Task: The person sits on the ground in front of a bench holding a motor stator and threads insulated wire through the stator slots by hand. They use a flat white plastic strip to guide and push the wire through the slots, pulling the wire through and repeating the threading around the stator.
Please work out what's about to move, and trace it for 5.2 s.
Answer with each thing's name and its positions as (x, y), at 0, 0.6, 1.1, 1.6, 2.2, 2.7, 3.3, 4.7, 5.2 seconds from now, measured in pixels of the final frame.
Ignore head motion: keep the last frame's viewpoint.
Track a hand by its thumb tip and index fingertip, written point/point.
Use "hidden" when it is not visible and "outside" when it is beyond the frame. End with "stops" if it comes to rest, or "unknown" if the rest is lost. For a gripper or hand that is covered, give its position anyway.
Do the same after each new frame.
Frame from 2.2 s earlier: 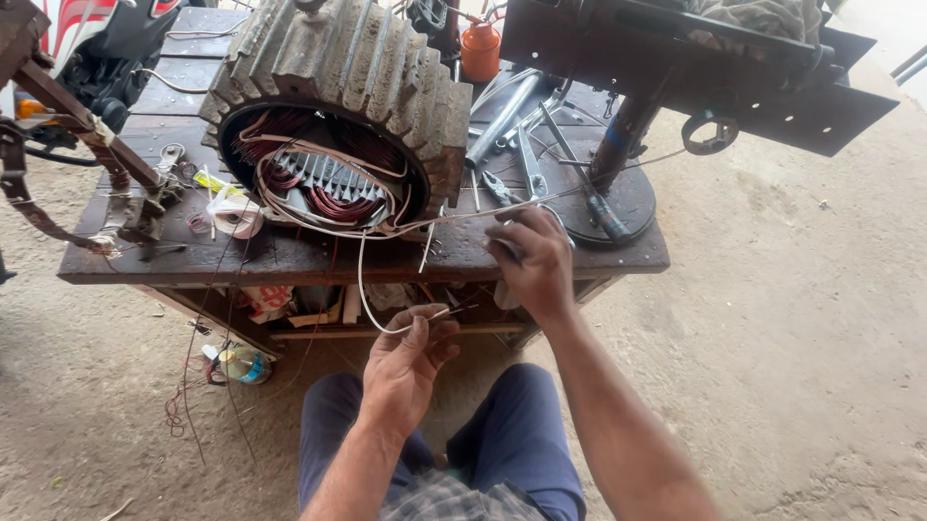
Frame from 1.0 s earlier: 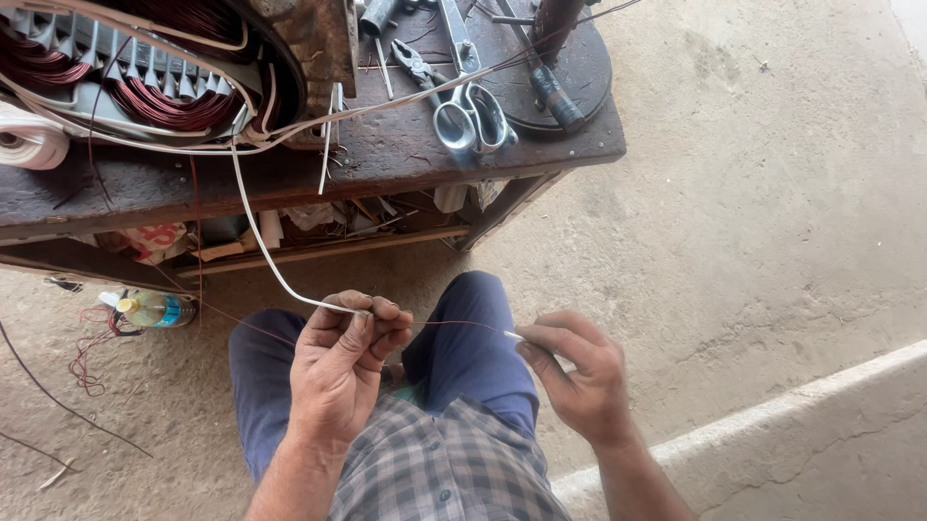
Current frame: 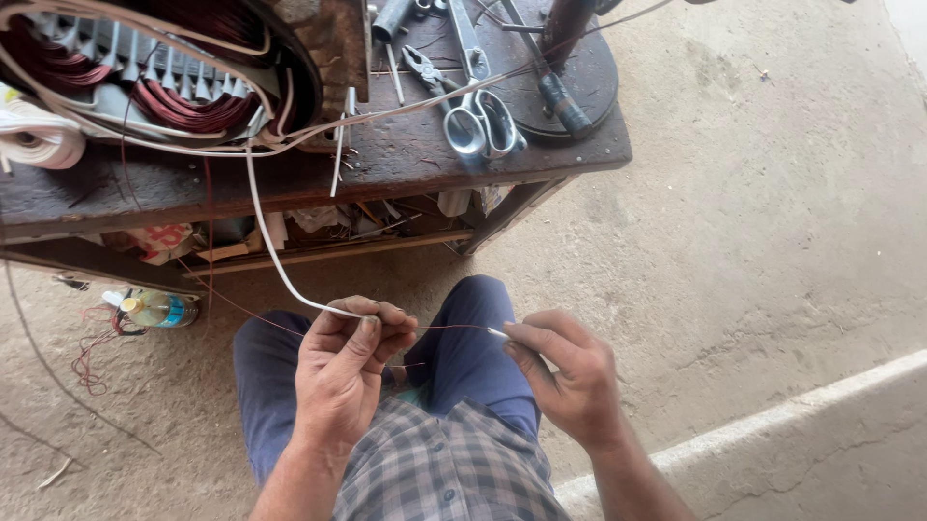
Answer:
long white insulating sleeve: (277, 263) (311, 275) (304, 274) (318, 286) (329, 255) (334, 246) (318, 236) (339, 254) (339, 276)
thin copper lead wire: (453, 327) (416, 320) (415, 320) (424, 322) (406, 290) (397, 271) (390, 265) (456, 331) (415, 357)
short white sleeve piece: (500, 334) (435, 324) (430, 323) (420, 322) (391, 287) (374, 268) (370, 261) (427, 315) (390, 342)
left hand: (369, 318)/(375, 307) (397, 312)/(401, 302) (375, 305)/(395, 303) (398, 307)/(415, 302) (353, 266)/(372, 264) (321, 236)/(330, 230) (305, 228)/(315, 229) (270, 130)/(260, 156) (252, 107)/(254, 113)
right hand: (504, 344)/(503, 330) (448, 337)/(448, 319) (438, 332)/(441, 317) (433, 333)/(431, 318) (403, 300)/(406, 285) (390, 279)/(392, 263) (395, 277)/(389, 249) (472, 342)/(466, 331) (434, 364)/(430, 354)

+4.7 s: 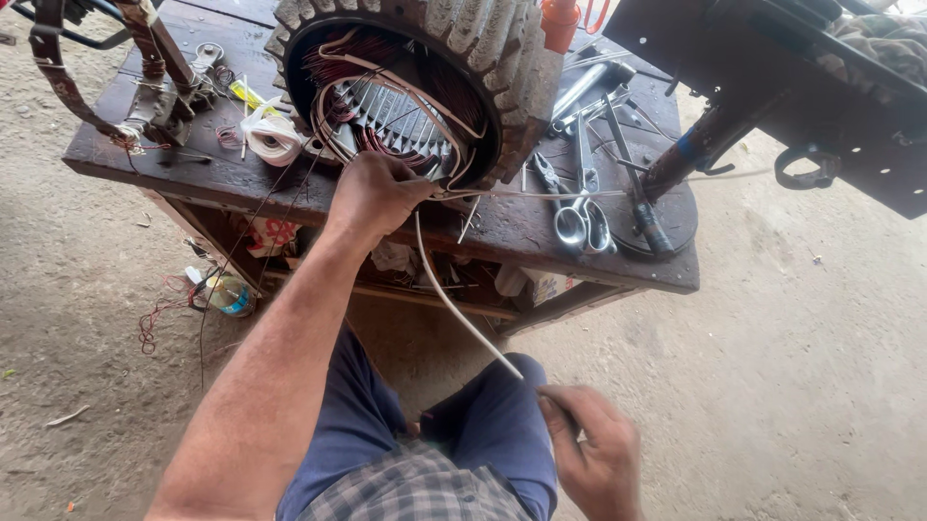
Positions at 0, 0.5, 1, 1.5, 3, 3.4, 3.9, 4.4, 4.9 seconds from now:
long white insulating sleeve: (442, 295) (429, 314) (439, 299) (475, 284) (503, 271) (515, 280) (502, 281) (463, 265) (483, 258)
thin copper lead wire: (532, 388) (493, 398) (522, 390) (566, 371) (620, 340) (621, 345) (615, 351) (577, 343) (611, 345)
short white sleeve piece: (510, 366) (475, 379) (502, 372) (548, 354) (592, 325) (594, 328) (589, 336) (535, 317) (551, 305)
left hand: (428, 188)/(415, 204) (418, 168)/(416, 173) (419, 194)/(416, 212) (432, 186)/(437, 196) (446, 204)/(443, 174) (458, 225)/(460, 213) (464, 246)/(477, 232) (437, 232)/(442, 224) (444, 218)/(440, 189)
right hand: (543, 402)/(540, 391) (509, 409)/(506, 401) (532, 403)/(529, 393) (580, 386)/(577, 378) (634, 357)/(635, 345) (638, 362)/(636, 352) (631, 368)/(630, 353) (609, 370)/(606, 360) (634, 364)/(636, 356)

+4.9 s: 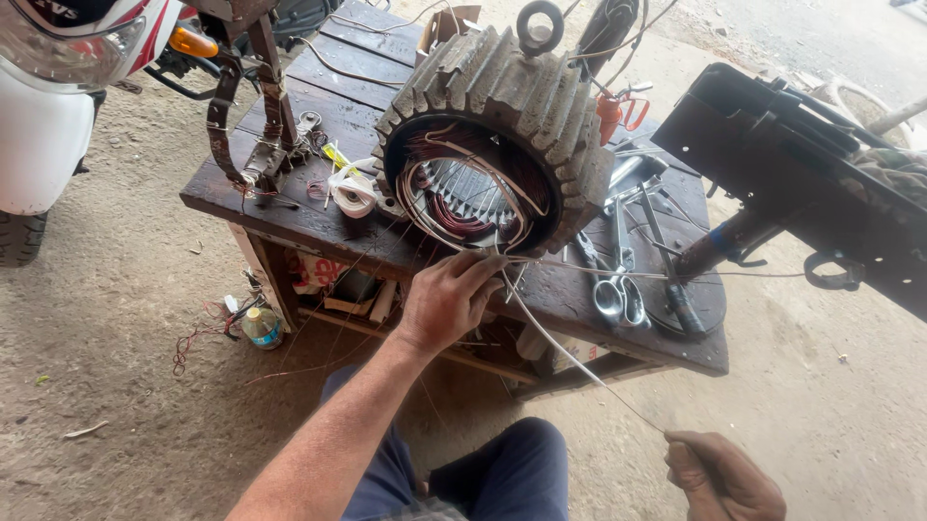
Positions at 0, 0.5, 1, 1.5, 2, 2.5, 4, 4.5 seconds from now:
long white insulating sleeve: (536, 324) (503, 314) (485, 312) (490, 315) (491, 318) (490, 319) (475, 313) (482, 327)
thin copper lead wire: (649, 423) (577, 422) (540, 421) (516, 435) (531, 435) (519, 442) (483, 433) (525, 452)
short white sleeve piece: (591, 376) (542, 378) (514, 378) (507, 390) (516, 393) (510, 402) (482, 389) (513, 413)
left hand: (503, 284)/(503, 258) (501, 251)/(495, 229) (487, 224)/(484, 222) (480, 221)/(474, 220) (478, 225)/(471, 222) (486, 225)/(478, 223) (481, 221)/(473, 222) (482, 233)/(478, 222)
right hand: (673, 445)/(674, 437) (594, 444)/(588, 429) (565, 456)/(567, 445) (531, 466)/(532, 460) (542, 465)/(543, 455) (534, 471)/(532, 467) (494, 474)/(494, 471) (538, 490)/(536, 486)

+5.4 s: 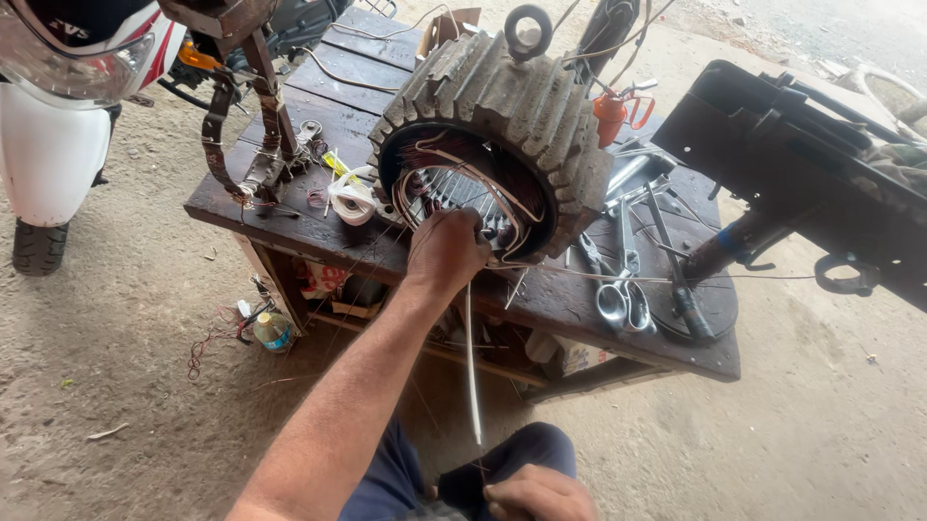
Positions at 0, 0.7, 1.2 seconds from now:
long white insulating sleeve: (469, 344) (503, 349) (500, 364)
thin copper lead wire: (482, 467) (548, 483) (523, 494)
short white sleeve piece: (477, 428) (536, 446) (516, 455)
left hand: (484, 244)/(477, 232) (473, 261)/(480, 240) (506, 323)/(486, 282)
right hand: (490, 497)/(495, 498) (562, 520)/(563, 510) outside/(540, 520)

